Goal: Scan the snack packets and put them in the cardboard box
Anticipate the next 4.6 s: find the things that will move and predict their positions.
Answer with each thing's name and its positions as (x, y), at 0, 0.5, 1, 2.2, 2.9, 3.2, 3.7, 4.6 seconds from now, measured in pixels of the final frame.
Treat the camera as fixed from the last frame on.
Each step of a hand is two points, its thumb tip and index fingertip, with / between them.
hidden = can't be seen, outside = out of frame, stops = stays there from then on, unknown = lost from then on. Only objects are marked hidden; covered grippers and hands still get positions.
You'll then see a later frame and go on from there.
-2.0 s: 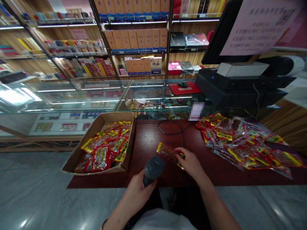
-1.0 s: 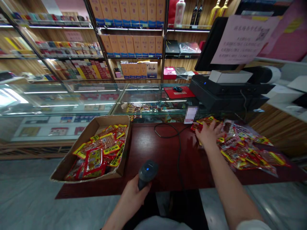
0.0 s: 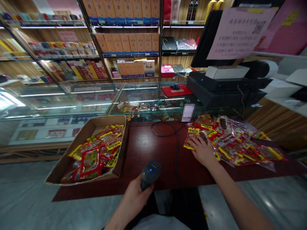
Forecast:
dark grey barcode scanner: (151, 174) (148, 173) (150, 181) (150, 184) (147, 181) (143, 185) (140, 183) (136, 185)
clear packet with dark red snack: (204, 137) (196, 150) (197, 153) (206, 154) (171, 154) (167, 156) (165, 157) (151, 148)
narrow yellow-ended spicy strip packet: (191, 138) (183, 152) stops
left hand: (151, 185)/(151, 186) (151, 185)/(150, 184) (154, 194)/(153, 193) (153, 197)/(151, 197) (152, 194)/(150, 194) (149, 197)/(146, 195) (146, 195)/(143, 197) (143, 196)/(140, 196)
right hand: (193, 149)/(187, 142) (200, 156)/(196, 149) (198, 159)/(202, 149) (207, 159)/(210, 154) (180, 157)/(179, 152) (172, 157)/(172, 153) (171, 157)/(170, 153) (155, 147)/(155, 143)

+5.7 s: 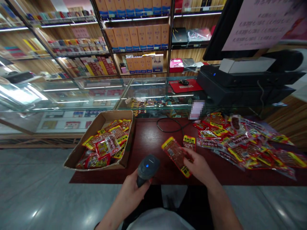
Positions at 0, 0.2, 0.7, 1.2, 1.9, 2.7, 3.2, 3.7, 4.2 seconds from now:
wide yellow-ended spicy strip packet: (177, 156) (166, 155) (167, 152) (134, 135) (120, 132) stops
narrow yellow-ended spicy strip packet: (189, 144) (189, 144) (189, 144) (189, 144) (188, 147) (169, 149) (169, 148) (172, 144) (172, 148)
right hand: (186, 159)/(181, 149) (172, 155)/(167, 148) (174, 154)/(167, 147) (139, 139)/(136, 129) (184, 153)/(190, 145) (174, 148)/(169, 145) (173, 149)/(170, 144) (172, 147)/(175, 143) (179, 152)/(181, 141)

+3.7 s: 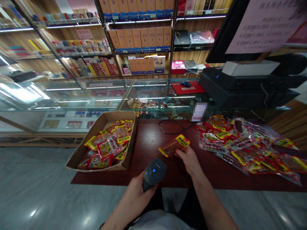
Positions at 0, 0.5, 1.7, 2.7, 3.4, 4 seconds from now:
narrow yellow-ended spicy strip packet: (174, 146) (174, 150) (175, 152) (126, 133) (112, 142) (112, 142)
clear packet with red label: (212, 146) (212, 146) (212, 146) (212, 146) (209, 146) (171, 146)
left hand: (155, 186)/(157, 183) (154, 185)/(156, 182) (155, 182)/(153, 183) (153, 182)/(150, 183) (159, 179)/(156, 179) (152, 183)/(151, 181)
right hand: (174, 149)/(176, 145) (181, 154)/(183, 143) (184, 153)/(182, 151) (137, 134)/(139, 128) (216, 148)/(216, 142) (167, 146)/(168, 148)

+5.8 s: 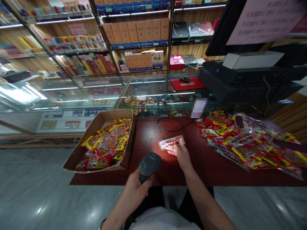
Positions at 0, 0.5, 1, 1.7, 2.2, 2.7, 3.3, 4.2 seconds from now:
clear packet with red label: (172, 142) (172, 143) (111, 139) hidden hidden hidden hidden hidden
small clear packet with dark snack: hidden hidden hidden hidden (193, 136) (192, 146) (196, 142) (168, 151)
red packet with green contents: hidden hidden hidden hidden (204, 155) (205, 169) stops
long yellow-ended spicy strip packet: hidden hidden hidden hidden (219, 132) (218, 138) (213, 142) (213, 142)
left hand: (153, 177)/(151, 179) (159, 169)/(155, 176) (152, 174)/(149, 185) (157, 176)/(153, 179) (157, 173)/(152, 176) (159, 175)/(154, 178) (156, 177)/(152, 179) (155, 176)/(151, 179)
right hand: (173, 143)/(174, 143) (175, 143)/(175, 142) (128, 135)/(131, 125) (207, 123)/(208, 119) (206, 146)/(200, 138) (208, 154)/(200, 144) (199, 146)/(195, 142) (173, 152)/(173, 147)

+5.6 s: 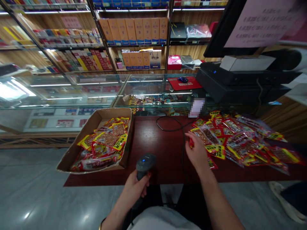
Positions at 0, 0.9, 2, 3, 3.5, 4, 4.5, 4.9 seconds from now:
dark grey barcode scanner: (145, 166) (142, 165) (149, 171) (148, 170) (141, 171) (153, 165) (146, 164) (144, 166)
yellow-ended spicy strip packet: (200, 135) (182, 140) (170, 151) (170, 151) (109, 147) (106, 147) stops
small red-bordered snack packet: hidden (195, 141) (195, 141) (195, 141) (195, 141) (194, 141) (166, 150) (163, 153)
left hand: (151, 174)/(147, 181) (149, 174)/(146, 177) (152, 184)/(150, 184) (152, 183)/(148, 183) (147, 179)/(143, 182) (158, 174)/(154, 177) (153, 173)/(147, 176) (151, 176)/(145, 178)
right hand: (188, 142)/(185, 134) (192, 155)/(182, 145) (175, 155)/(170, 146) (176, 153)/(171, 145) (126, 147)/(124, 132) (196, 150)/(195, 138) (159, 159)/(157, 155) (165, 156)/(167, 140)

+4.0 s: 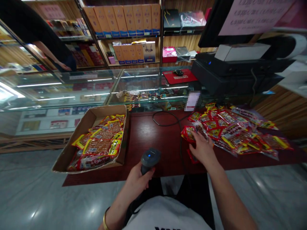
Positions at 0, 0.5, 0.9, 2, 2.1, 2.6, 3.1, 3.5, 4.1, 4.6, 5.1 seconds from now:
dark grey barcode scanner: (150, 160) (143, 160) (141, 162) (152, 165) (152, 165) (150, 164) (145, 167) (152, 164) (150, 165) (148, 164) (152, 164)
small red-bordered snack packet: (189, 134) (162, 145) (160, 147) (167, 139) (167, 139) (167, 139) (106, 135) (94, 133) stops
small red-bordered snack packet: hidden (191, 136) (191, 136) (191, 136) (191, 136) (191, 136) (191, 136) (191, 136) (188, 132) (165, 138) (164, 140)
left hand: (155, 169)/(151, 171) (150, 168)/(145, 171) (148, 170)/(143, 173) (152, 176)/(154, 175) (152, 176)/(154, 174) (152, 174)/(153, 172) (147, 177)/(145, 178) (153, 174)/(154, 171) (153, 174)/(152, 172) (151, 175)/(151, 173) (155, 175)/(154, 173)
right hand: (192, 143)/(191, 132) (156, 154)/(154, 150) (162, 150)/(164, 135) (173, 137)/(173, 130) (173, 137)/(173, 130) (173, 137)/(173, 131) (120, 129)/(125, 114) (193, 135)/(192, 130) (187, 132)/(186, 129) (167, 138)/(168, 132) (167, 139)/(168, 134)

